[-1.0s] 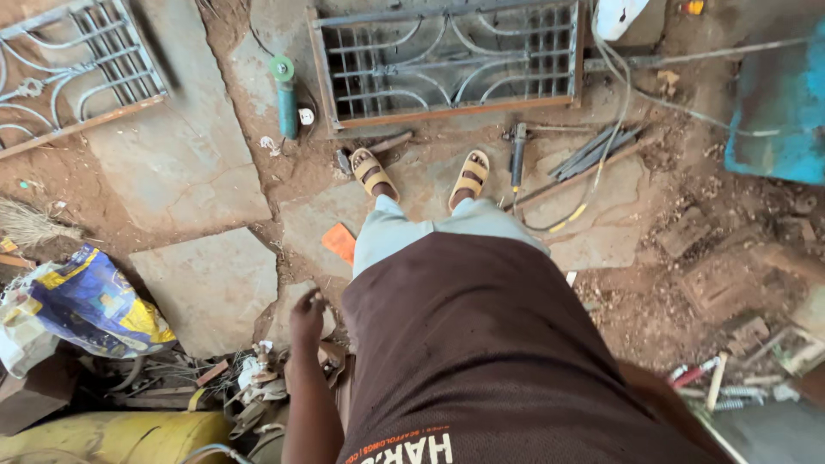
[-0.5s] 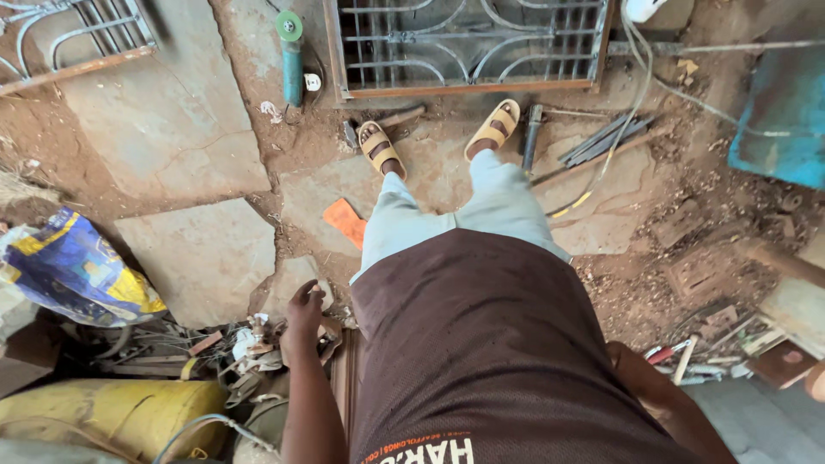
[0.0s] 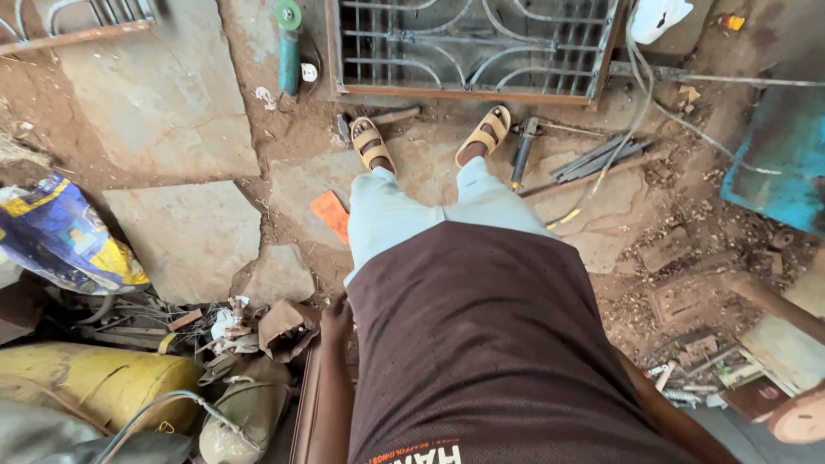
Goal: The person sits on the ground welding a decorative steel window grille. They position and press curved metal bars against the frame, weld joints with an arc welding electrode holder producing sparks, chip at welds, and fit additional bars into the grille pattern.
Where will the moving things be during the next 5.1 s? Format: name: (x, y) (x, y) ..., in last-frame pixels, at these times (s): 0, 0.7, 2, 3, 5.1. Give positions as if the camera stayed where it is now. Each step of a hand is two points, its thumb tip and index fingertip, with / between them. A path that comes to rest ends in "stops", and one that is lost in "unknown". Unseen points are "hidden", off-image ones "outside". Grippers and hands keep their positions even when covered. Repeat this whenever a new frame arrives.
left hand: (350, 294)/(347, 286) (325, 284)/(320, 275) (353, 245)/(343, 239) (439, 270)/(443, 273) (457, 166)/(457, 162)
right hand: (581, 344)/(557, 350) (655, 258)/(635, 258) (611, 312)/(577, 325) (529, 330)/(533, 337) (607, 139)/(604, 147)

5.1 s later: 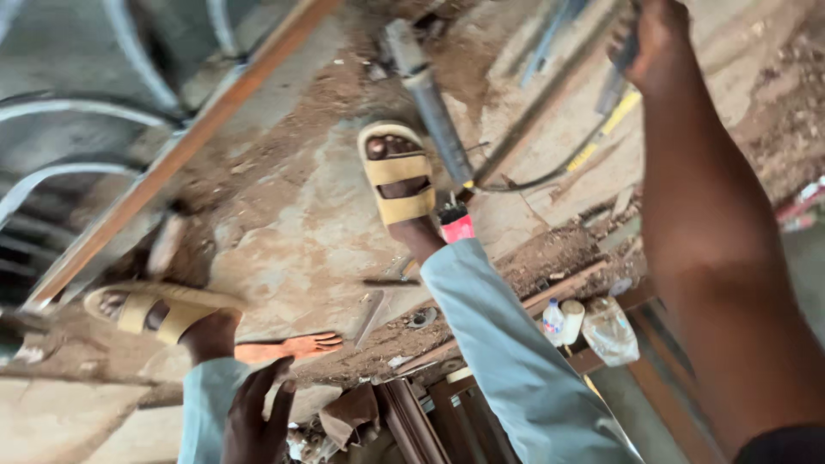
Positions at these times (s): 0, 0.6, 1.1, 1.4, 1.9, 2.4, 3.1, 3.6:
short straight steel bar: (621, 64) (320, 203) outside outside outside outside stops
short straight steel bar: (621, 64) (329, 196) outside outside outside outside outside outside
short straight steel bar: (621, 64) (322, 201) outside outside outside outside outside outside
left hand: (291, 382)/(288, 358) outside/(144, 445) outside outside outside outside outside outside
right hand: outside (381, 289)/(384, 280) outside outside outside outside outside outside

